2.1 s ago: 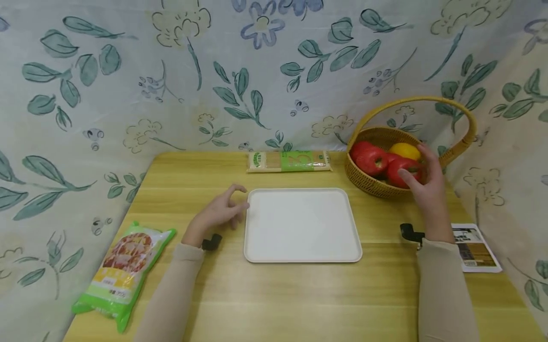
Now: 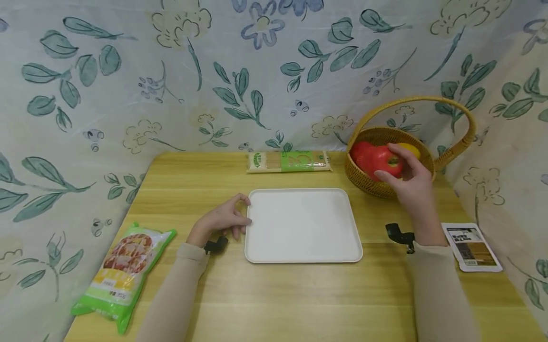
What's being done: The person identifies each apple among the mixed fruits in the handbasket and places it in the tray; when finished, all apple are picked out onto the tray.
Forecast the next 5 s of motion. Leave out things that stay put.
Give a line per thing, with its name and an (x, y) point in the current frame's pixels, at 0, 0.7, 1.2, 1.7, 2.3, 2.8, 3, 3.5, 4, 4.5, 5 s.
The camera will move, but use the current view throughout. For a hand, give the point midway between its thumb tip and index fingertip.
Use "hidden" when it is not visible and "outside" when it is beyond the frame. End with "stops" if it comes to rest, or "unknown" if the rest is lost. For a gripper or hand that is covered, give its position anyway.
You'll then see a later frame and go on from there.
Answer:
red apple: (385, 163) (291, 186) (268, 199) stops
right hand: (387, 159) (290, 181) (264, 195) (260, 194) (354, 153) (380, 152) (380, 154) (377, 156) (377, 156) (382, 153) (364, 154)

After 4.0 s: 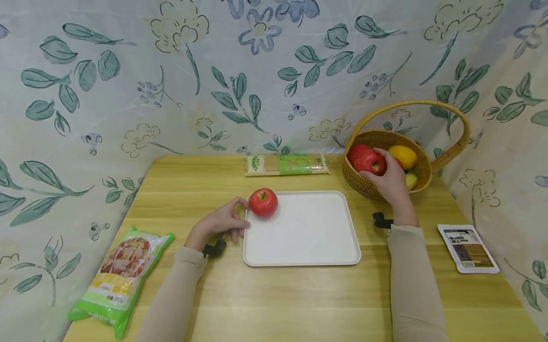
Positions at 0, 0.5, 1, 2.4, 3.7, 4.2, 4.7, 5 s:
red apple: (371, 164) (373, 162) (354, 163) (315, 201) stops
right hand: (374, 159) (378, 155) (361, 157) (316, 195) (391, 161) stops

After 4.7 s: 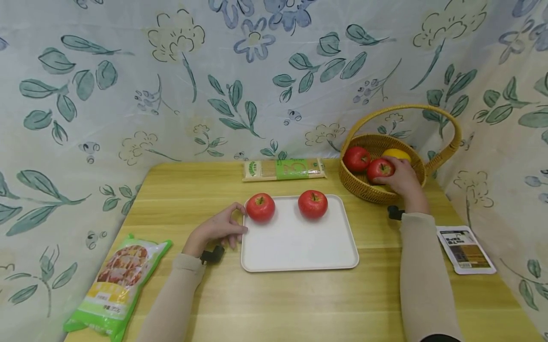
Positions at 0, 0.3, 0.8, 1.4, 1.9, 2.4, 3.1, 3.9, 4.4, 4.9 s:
red apple: (380, 171) (380, 171) (384, 167) (370, 161) (319, 176) (277, 213) (263, 241) (260, 245) stops
right hand: (384, 168) (384, 167) (389, 161) (377, 157) (325, 174) (279, 213) (262, 242) (261, 237) (314, 186) (366, 147)

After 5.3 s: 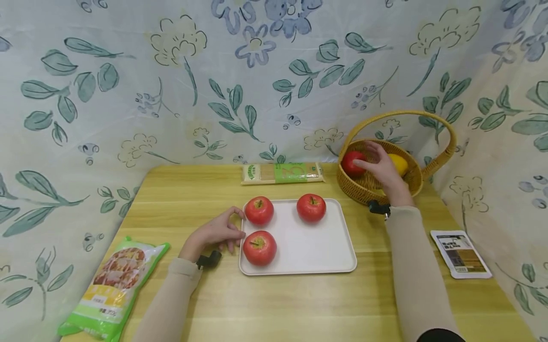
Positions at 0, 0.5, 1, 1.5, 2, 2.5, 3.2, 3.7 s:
red apple: (353, 164) (353, 164) (355, 164) (355, 163) (365, 161) (358, 168) (329, 213) (316, 242)
right hand: (366, 150) (361, 154) (359, 158) (361, 157) (369, 155) (365, 162) (332, 211) (316, 240)

